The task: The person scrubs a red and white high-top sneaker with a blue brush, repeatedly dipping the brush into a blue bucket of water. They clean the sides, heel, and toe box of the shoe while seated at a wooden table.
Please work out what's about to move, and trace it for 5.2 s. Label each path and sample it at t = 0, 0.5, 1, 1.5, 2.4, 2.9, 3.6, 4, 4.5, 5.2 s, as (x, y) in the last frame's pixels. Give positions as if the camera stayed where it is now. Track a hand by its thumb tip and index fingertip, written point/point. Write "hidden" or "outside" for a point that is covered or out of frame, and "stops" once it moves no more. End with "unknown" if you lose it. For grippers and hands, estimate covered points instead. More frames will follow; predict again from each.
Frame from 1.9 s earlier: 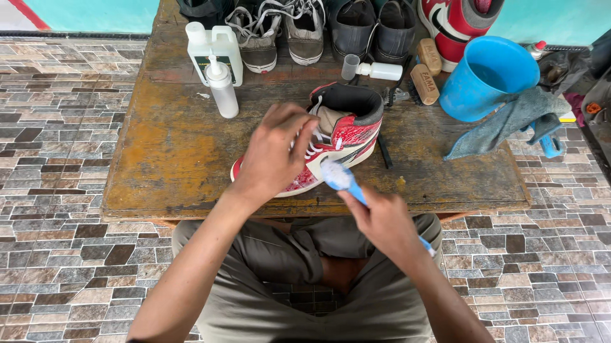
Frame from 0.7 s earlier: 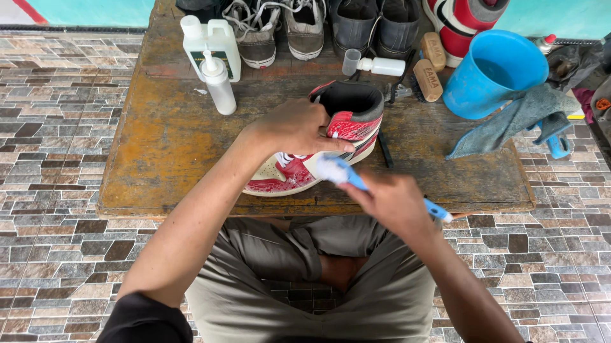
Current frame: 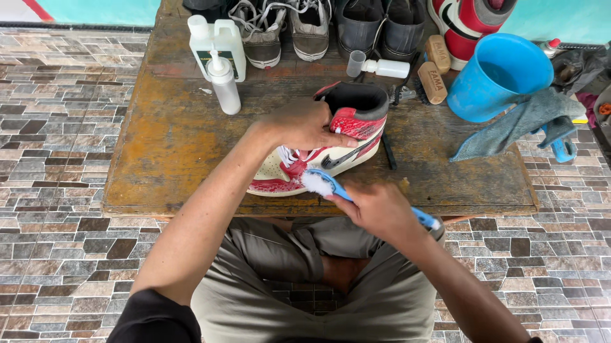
red and white high-top sneaker: (323, 145) (323, 144) (325, 142) (322, 142) (324, 144) (330, 142) (313, 141) (330, 139) (340, 135) (347, 132)
blue brush with white bristles: (347, 195) (354, 198) (372, 180) (375, 177) (367, 189) (398, 162) (436, 178) (440, 197) (417, 206) (388, 208)
left hand: (347, 140)/(313, 144) (347, 141)/(312, 143) (349, 139)/(313, 142) (352, 142)/(312, 142) (353, 136)/(320, 149) (337, 113)/(346, 120) (390, 133)/(367, 124) (379, 142)/(373, 131) (340, 167)/(362, 156) (366, 174)/(352, 175)
right hand: (331, 198)/(348, 195) (342, 196)/(356, 198) (349, 193)/(365, 195) (362, 182)/(379, 184) (351, 191)/(366, 190) (388, 158)/(393, 178) (429, 176)/(430, 181) (436, 195)/(431, 199) (413, 204)/(399, 214) (388, 205)/(381, 228)

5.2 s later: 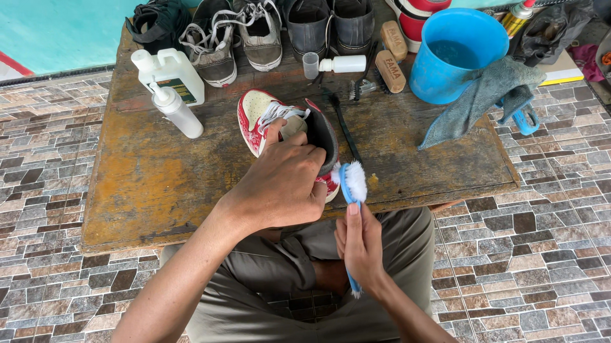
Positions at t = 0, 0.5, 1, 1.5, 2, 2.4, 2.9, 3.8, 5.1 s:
red and white high-top sneaker: (291, 143) (295, 142) (292, 138) (292, 133) (291, 133) (291, 132) (292, 133) (293, 132) (262, 150)
blue brush with white bristles: (352, 212) (351, 199) (344, 206) (344, 204) (355, 186) (343, 206) (355, 187) (359, 178) (352, 196)
left hand: (318, 182)/(304, 185) (321, 169)/(304, 186) (321, 155)/(313, 169) (325, 149)/(326, 157) (327, 148)/(328, 150) (327, 149)/(328, 152) (328, 150)/(328, 154) (327, 149)/(327, 156) (262, 154)/(251, 173)
right hand: (351, 208)/(349, 233) (352, 197)/(345, 222) (344, 203)/(341, 227) (349, 202)/(329, 220) (359, 183)/(338, 202) (342, 205)/(324, 223) (360, 185)/(340, 203) (363, 174)/(344, 196) (351, 195)/(341, 213)

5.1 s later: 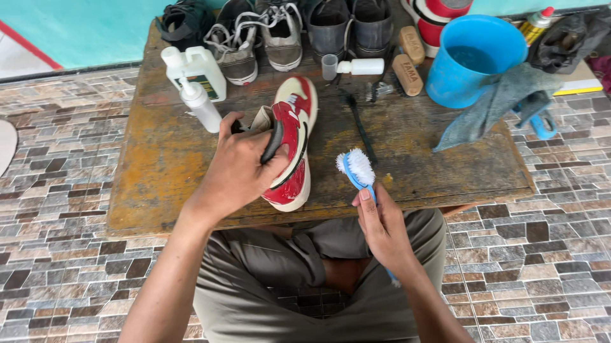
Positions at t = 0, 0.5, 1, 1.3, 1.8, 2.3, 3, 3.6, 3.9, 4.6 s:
red and white high-top sneaker: (284, 145) (266, 148) (279, 144) (287, 126) (293, 130) (286, 128) (279, 125) (262, 123) (253, 122) (249, 122)
blue brush with white bristles: (368, 193) (315, 162) (372, 137) (526, 42) (492, 55) (494, 48) (533, 39) (305, 166) (299, 163) (294, 157)
left hand: (285, 148)/(273, 166) (248, 146)/(243, 172) (271, 142)/(253, 163) (275, 125)/(256, 146) (283, 132)/(263, 152) (269, 126)/(250, 155) (258, 130)/(254, 143) (217, 152)/(240, 140) (212, 151)/(235, 136) (213, 154)/(234, 131)
right hand: (368, 192)/(356, 210) (309, 160)/(315, 182) (360, 146)/(367, 138) (503, 43)/(508, 27) (476, 48)/(495, 57) (480, 44)/(494, 44) (508, 36)/(536, 30) (292, 165)/(307, 174) (287, 160)/(297, 179) (284, 156)/(296, 184)

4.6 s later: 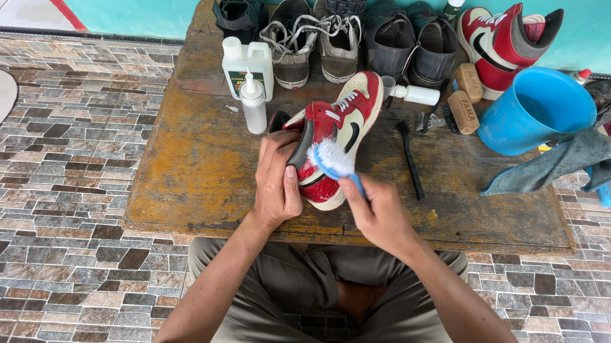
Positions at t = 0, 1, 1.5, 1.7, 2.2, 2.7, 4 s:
blue brush with white bristles: (355, 181) (356, 197) (358, 209) (355, 222) (358, 221) (370, 223) (363, 215)
left hand: (286, 167)/(306, 145) (286, 173)/(307, 152) (291, 172)/(312, 144) (293, 172)/(313, 143) (297, 172)/(318, 140) (296, 173)/(316, 143) (291, 171)/(303, 165)
right hand: (346, 178)/(351, 209) (343, 199)/(353, 223) (343, 216)/(352, 219) (344, 226)/(356, 225) (348, 224)/(362, 225) (359, 225)/(377, 228) (352, 215)/(366, 247)

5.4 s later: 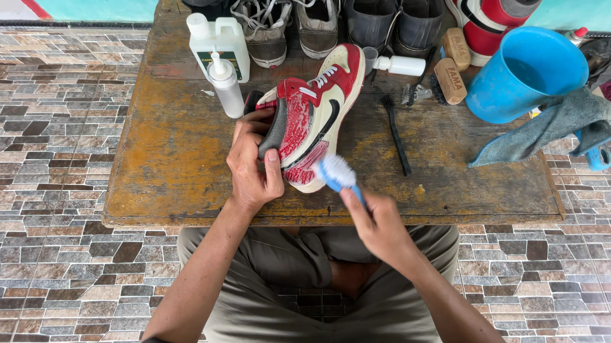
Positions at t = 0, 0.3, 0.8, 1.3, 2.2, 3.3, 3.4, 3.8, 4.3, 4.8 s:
blue brush with white bristles: (356, 194) (360, 188) (359, 190) (358, 198) (363, 159) (353, 164) (350, 167) (363, 143) (348, 158) (348, 163)
left hand: (270, 151)/(272, 150) (269, 149)/(270, 149) (267, 148)/(272, 147) (286, 111)/(283, 122) (263, 121)/(272, 123) (237, 135)/(262, 126) stops
right hand: (344, 191)/(355, 227) (350, 186)/(359, 222) (345, 192)/(356, 225) (345, 202)/(347, 208) (353, 163)/(348, 181) (345, 166)/(342, 187) (339, 166)/(339, 188) (353, 148)/(349, 172) (340, 158)/(339, 180) (340, 162)/(340, 179)

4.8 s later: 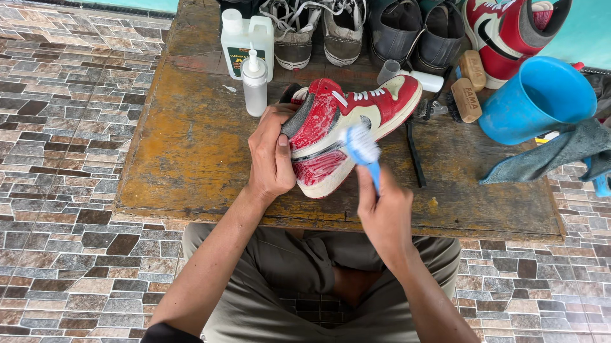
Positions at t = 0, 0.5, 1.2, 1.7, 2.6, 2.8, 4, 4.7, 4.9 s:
blue brush with white bristles: (373, 171) (370, 163) (376, 152) (364, 134) (402, 126) (388, 144) (403, 151) (375, 193) (391, 177)
left hand: (275, 134)/(300, 124) (273, 135)/(297, 127) (278, 138)/(300, 129) (283, 142)/(303, 134) (282, 140)/(301, 132) (280, 139)/(298, 134) (275, 136)/(288, 135) stops
right hand: (367, 169)/(363, 185) (356, 167)/(359, 187) (364, 153)/(367, 183) (349, 135)/(360, 166) (385, 135)/(391, 168) (379, 143)/(389, 178) (394, 151)/(390, 177) (361, 193)/(364, 218) (381, 179)/(380, 201)

